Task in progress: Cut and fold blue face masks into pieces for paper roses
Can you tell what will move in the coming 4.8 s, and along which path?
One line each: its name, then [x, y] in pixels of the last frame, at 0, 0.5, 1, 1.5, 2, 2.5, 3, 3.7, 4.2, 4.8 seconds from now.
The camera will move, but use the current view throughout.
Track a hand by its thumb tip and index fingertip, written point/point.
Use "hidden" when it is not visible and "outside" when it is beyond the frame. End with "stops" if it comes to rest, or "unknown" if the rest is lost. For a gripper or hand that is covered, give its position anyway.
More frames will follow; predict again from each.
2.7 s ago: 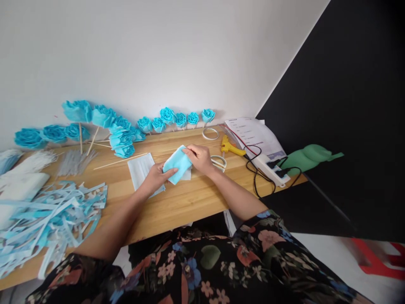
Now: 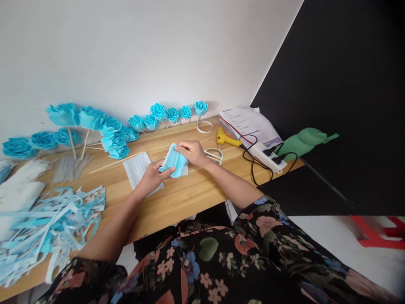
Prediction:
blue face mask sheet: [173, 161] [175, 151] [173, 151] [179, 157] [173, 162] [171, 171] [160, 145] [174, 162] [175, 164] [174, 154]
left hand: [180, 171]/[173, 172] [168, 160]/[165, 166] [166, 158]/[164, 155] [176, 168]/[171, 173] [166, 159]/[168, 158] [175, 160]/[169, 163] [155, 139]/[156, 144] [172, 149]/[171, 154] [176, 156]/[174, 160] [167, 158]/[166, 159]
right hand: [173, 147]/[178, 153] [183, 135]/[188, 143] [180, 138]/[185, 146] [180, 138]/[184, 146] [176, 144]/[181, 151] [169, 156]/[173, 158] [167, 158]/[178, 161] [176, 143]/[175, 149] [175, 144]/[177, 149] [179, 139]/[182, 144]

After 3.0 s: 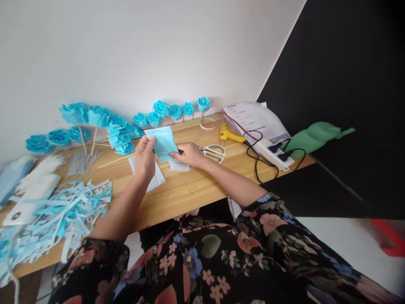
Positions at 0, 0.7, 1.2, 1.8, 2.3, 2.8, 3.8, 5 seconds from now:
blue face mask sheet: [162, 142] [175, 158] [176, 160] [175, 150] [176, 158] [162, 152] [165, 153] [171, 144]
left hand: [156, 136]/[158, 141] [173, 146]/[172, 150] [177, 152]/[176, 156] [169, 154]/[168, 155] [180, 164]/[176, 155] [169, 154]/[164, 158] [172, 155]/[167, 158] [176, 159]/[171, 160]
right hand: [169, 154]/[180, 157] [176, 140]/[177, 145] [176, 141]/[179, 146] [180, 135]/[183, 141] [173, 144]/[177, 147] [175, 142]/[175, 149] [168, 150]/[180, 157] [177, 135]/[185, 144]

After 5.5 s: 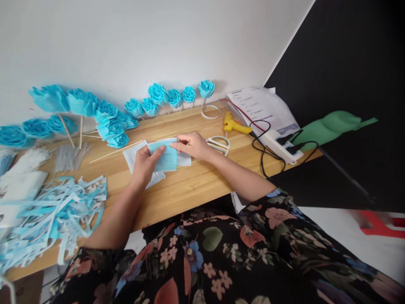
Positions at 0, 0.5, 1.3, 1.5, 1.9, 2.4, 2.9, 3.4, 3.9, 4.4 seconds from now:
blue face mask sheet: [163, 155] [152, 146] [173, 168] [175, 145] [173, 141] [169, 141] [171, 142] [175, 140] [175, 148] [164, 129]
left hand: [166, 147]/[163, 147] [146, 137]/[149, 140] [180, 154]/[173, 161] [173, 150]/[168, 159] [161, 143]/[160, 154] [153, 141]/[154, 142] [154, 148]/[155, 148] [159, 151]/[163, 152] [177, 146]/[176, 145] [165, 126]/[165, 130]
right hand: [169, 144]/[181, 151] [165, 160]/[180, 158] [166, 149]/[169, 150] [181, 125]/[181, 131] [183, 122]/[183, 127] [183, 128]/[180, 127] [187, 130]/[183, 131] [182, 127]/[179, 121] [176, 138]/[169, 131] [178, 129]/[175, 138]

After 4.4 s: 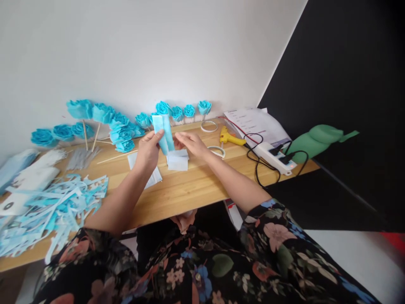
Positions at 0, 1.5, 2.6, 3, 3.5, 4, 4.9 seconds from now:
blue face mask sheet: [164, 133] [170, 137] [161, 133] [174, 146] [177, 149] [176, 150] [170, 135]
left hand: [165, 130]/[165, 134] [178, 130]/[177, 132] [167, 127]/[168, 130] [182, 141]/[181, 146] [185, 145]/[183, 152] [185, 145]/[182, 153] [171, 132]/[171, 137]
right hand: [176, 133]/[174, 143] [169, 145]/[177, 151] [173, 138]/[175, 148] [175, 134]/[182, 141] [175, 135]/[179, 140] [175, 133]/[180, 141] [175, 132]/[176, 140]

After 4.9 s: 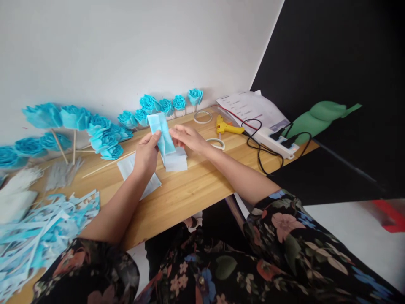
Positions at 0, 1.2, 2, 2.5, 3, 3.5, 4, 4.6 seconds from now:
blue face mask sheet: [162, 134] [161, 134] [159, 138] [162, 134] [153, 124] [151, 128] [138, 124] [131, 115]
white-handled scissors: [214, 144] [214, 144] [214, 144] [214, 144] [214, 144] [205, 149] [192, 138] [160, 132]
left hand: [162, 130]/[163, 136] [159, 129]/[160, 136] [150, 124]/[152, 129] [164, 132]/[164, 137] [155, 124]/[154, 132] [150, 123]/[149, 132] [138, 120]/[139, 125] [129, 109]/[132, 115]
right hand: [167, 130]/[169, 138] [161, 145]/[161, 145] [161, 147]/[173, 151] [163, 143]/[171, 148] [169, 138]/[175, 141] [207, 148]/[204, 147] [192, 144]/[188, 130] [179, 134]/[172, 145]

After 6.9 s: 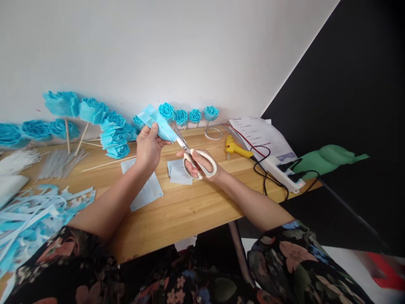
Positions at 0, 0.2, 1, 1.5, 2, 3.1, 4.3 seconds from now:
blue face mask sheet: [158, 123] [158, 123] [154, 121] [161, 125] [165, 126] [165, 129] [160, 124]
left hand: [159, 119]/[160, 125] [159, 119]/[160, 125] [154, 118]/[156, 125] [162, 121]/[162, 129] [166, 124]/[166, 130] [167, 125]/[167, 132] [164, 122]/[164, 127]
right hand: [191, 150]/[177, 157] [190, 150]/[176, 156] [191, 151]/[177, 155] [192, 150]/[177, 147] [192, 150]/[176, 146] [190, 149]/[178, 139] [190, 151]/[177, 145]

